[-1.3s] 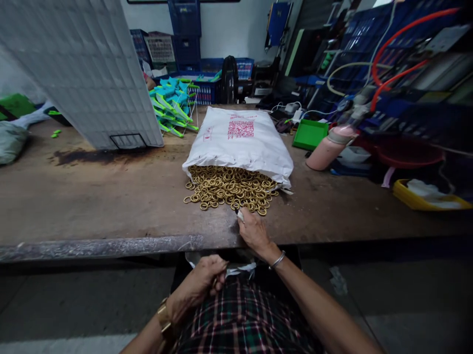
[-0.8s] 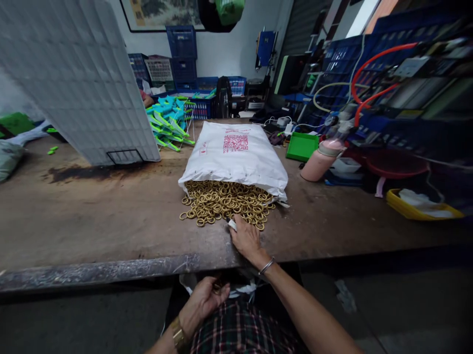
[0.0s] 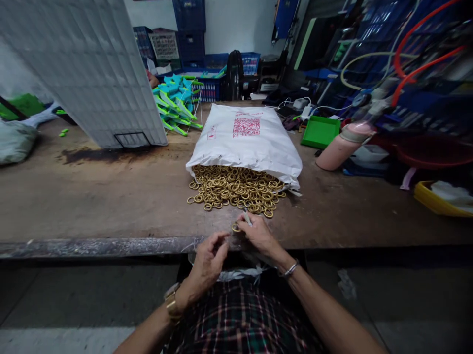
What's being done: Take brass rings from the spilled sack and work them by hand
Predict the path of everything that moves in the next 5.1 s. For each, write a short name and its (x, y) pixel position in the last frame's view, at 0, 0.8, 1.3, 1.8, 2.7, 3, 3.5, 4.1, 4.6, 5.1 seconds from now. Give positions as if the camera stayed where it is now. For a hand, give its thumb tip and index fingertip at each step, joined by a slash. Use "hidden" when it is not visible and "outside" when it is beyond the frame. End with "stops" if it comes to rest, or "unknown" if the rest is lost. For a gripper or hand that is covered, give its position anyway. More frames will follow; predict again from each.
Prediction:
small white-handled trimming knife: (247, 218) (240, 229) (237, 228) (238, 230) (223, 222) (207, 206) (217, 213) (229, 220) (231, 220) (224, 229)
brass ring: (236, 227) (228, 237) (226, 238) (227, 237) (217, 237) (200, 239) hidden hidden hidden hidden
brass ring: hidden hidden hidden hidden hidden hidden (210, 218) (219, 228) (221, 227) (216, 227)
left hand: (230, 246)/(232, 238) (229, 238)/(230, 242) (226, 238)/(227, 244) (226, 238)/(224, 244) (215, 238)/(216, 246) (197, 234)/(199, 238) (197, 222)/(200, 225) (220, 229)/(221, 236) (219, 227)/(219, 236) (216, 225)/(216, 235)
right hand: (239, 223)/(239, 226) (229, 232)/(233, 241) (229, 232)/(228, 240) (232, 231)/(230, 239) (227, 225)/(222, 222) (208, 209)/(207, 205) (215, 215)/(212, 214) (220, 221)/(223, 232) (224, 220)/(225, 229) (230, 234)/(222, 233)

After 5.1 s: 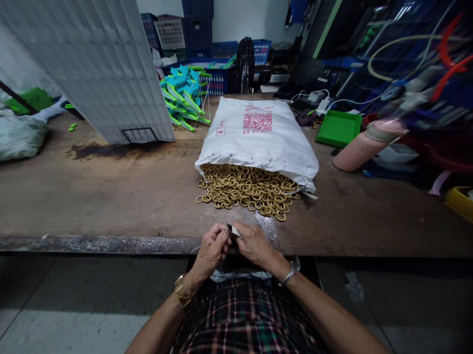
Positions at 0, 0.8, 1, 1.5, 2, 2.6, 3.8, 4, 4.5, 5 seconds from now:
small white-handled trimming knife: (234, 231) (233, 210) (226, 202) (236, 207) (256, 217) (249, 224) (236, 235) (236, 235) (238, 207) (246, 208)
brass ring: (228, 230) (219, 235) (211, 240) hidden hidden hidden hidden hidden hidden hidden
brass ring: hidden hidden hidden (232, 209) (240, 222) (239, 234) (229, 235) (229, 235) (221, 239) hidden
left hand: (228, 229)/(228, 238) (217, 228)/(221, 239) (211, 230)/(215, 233) (210, 231)/(210, 241) (230, 220)/(230, 220) (238, 237)/(243, 234) (230, 231)/(229, 237) (232, 235)/(230, 243) (222, 232)/(224, 236) (223, 227)/(222, 231)
right hand: (241, 237)/(233, 236) (233, 213)/(230, 209) (226, 204)/(226, 200) (237, 210)/(234, 211) (244, 219)/(246, 225) (239, 231)/(241, 235) (241, 242)/(234, 241) (241, 238)/(234, 234) (237, 210)/(241, 208) (244, 211)/(242, 212)

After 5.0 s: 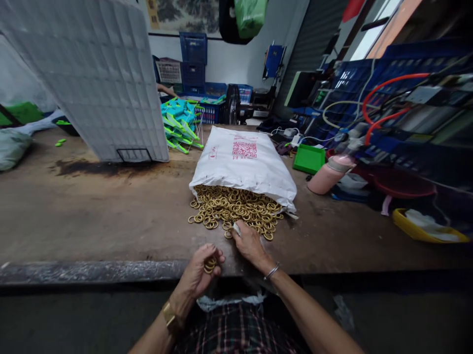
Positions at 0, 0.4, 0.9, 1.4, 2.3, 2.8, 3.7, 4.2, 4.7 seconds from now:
small white-handled trimming knife: (236, 228) (236, 245) (235, 244) (237, 243) (233, 244) (231, 230) (233, 244) (234, 245) (224, 254)
brass ring: (232, 230) (228, 238) (224, 249) (225, 250) (224, 255) hidden hidden hidden hidden
brass ring: (227, 233) (227, 233) (227, 233) (227, 233) (227, 233) (229, 235) (216, 254) (218, 253) (211, 256)
left hand: (217, 246)/(215, 251) (227, 244)/(226, 249) (224, 249)/(225, 256) (221, 248)/(220, 256) (220, 254)/(220, 264) (213, 252)/(215, 249) (225, 253)/(223, 258) (220, 253)/(219, 261) (218, 251)/(218, 260)
right hand: (235, 231)/(233, 232) (228, 245)/(230, 250) (225, 243)/(228, 256) (229, 245)/(229, 252) (235, 249)/(230, 247) (232, 235)/(231, 231) (222, 245)/(226, 253) (226, 246)/(228, 255) (229, 261)/(222, 261)

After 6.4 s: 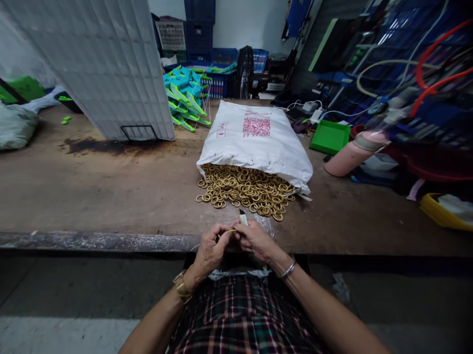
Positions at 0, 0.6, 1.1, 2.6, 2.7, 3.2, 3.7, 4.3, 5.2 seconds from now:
small white-handled trimming knife: (243, 219) (243, 222) (233, 234) (240, 210) (237, 212) (238, 217) (237, 219) (238, 225) (224, 204)
brass ring: hidden hidden hidden (235, 218) (233, 218) (232, 224) (226, 228) (228, 227) (223, 237)
left hand: (232, 232)/(234, 234) (228, 228)/(229, 237) (227, 228)/(226, 238) (216, 227)/(218, 229) (218, 227)/(218, 229) (225, 223)/(225, 224) (228, 228)/(229, 234) (226, 229)/(226, 235) (223, 233)/(227, 243)
right hand: (233, 226)/(234, 229) (235, 225)/(235, 234) (238, 239)/(231, 240) (239, 212)/(238, 210) (237, 215)/(236, 210) (237, 220)/(235, 221) (229, 222)/(232, 233) (234, 226)/(233, 233) (225, 207)/(221, 205)

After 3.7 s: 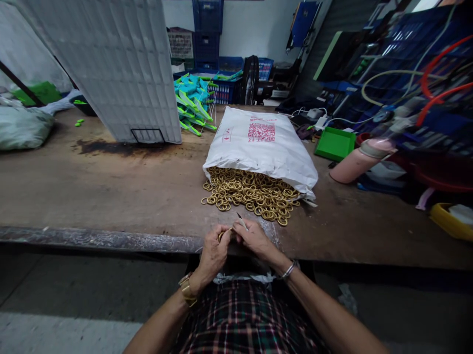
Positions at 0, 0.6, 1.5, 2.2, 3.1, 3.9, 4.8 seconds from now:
small white-handled trimming knife: (242, 222) (244, 228) (229, 207) (219, 202) (200, 198) (227, 206) (222, 222)
left hand: (234, 230)/(234, 236) (232, 231)/(231, 237) (229, 235)/(232, 245) (207, 229)/(209, 236) (200, 228)/(202, 235) (203, 231)/(201, 236) (214, 226)/(216, 233)
right hand: (234, 224)/(237, 235) (239, 229)/(238, 236) (230, 210)/(226, 207) (221, 204)/(219, 203) (205, 197)/(204, 195) (231, 212)/(223, 207) (217, 221)/(218, 227)

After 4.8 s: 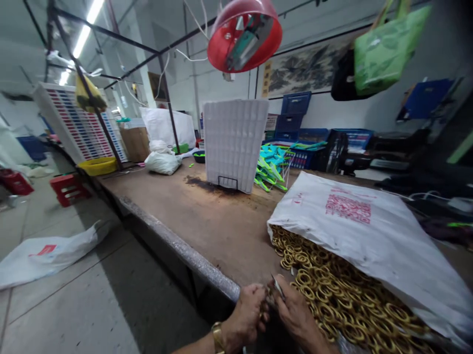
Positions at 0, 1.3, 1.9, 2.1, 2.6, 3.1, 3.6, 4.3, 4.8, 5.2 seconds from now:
small white-handled trimming knife: (278, 287) (314, 314) (318, 329) (302, 330) (311, 328) (316, 325) (279, 276) (270, 274) (298, 290) (303, 308)
brass ring: (269, 293) (298, 314) (303, 321) (299, 322) (309, 338) outside hidden hidden hidden hidden
brass ring: (272, 275) (272, 275) (272, 275) (272, 275) (272, 275) (272, 275) hidden hidden (274, 290) (276, 307)
left hand: (269, 284)/(268, 295) (301, 315)/(296, 323) (302, 316)/(295, 327) (304, 318)/(295, 326) (311, 339)/(301, 352) outside outside (281, 309)/(277, 312) (278, 285)/(274, 284) (285, 294)/(282, 298)
right hand: (272, 282)/(271, 290) (301, 306)/(304, 321) (309, 324)/(305, 331) (309, 344)/(299, 340) (317, 343)/(305, 332) (314, 328)/(306, 316) (285, 284)/(282, 276) (280, 279)/(278, 276) (289, 283)/(283, 288) (292, 298)/(287, 306)

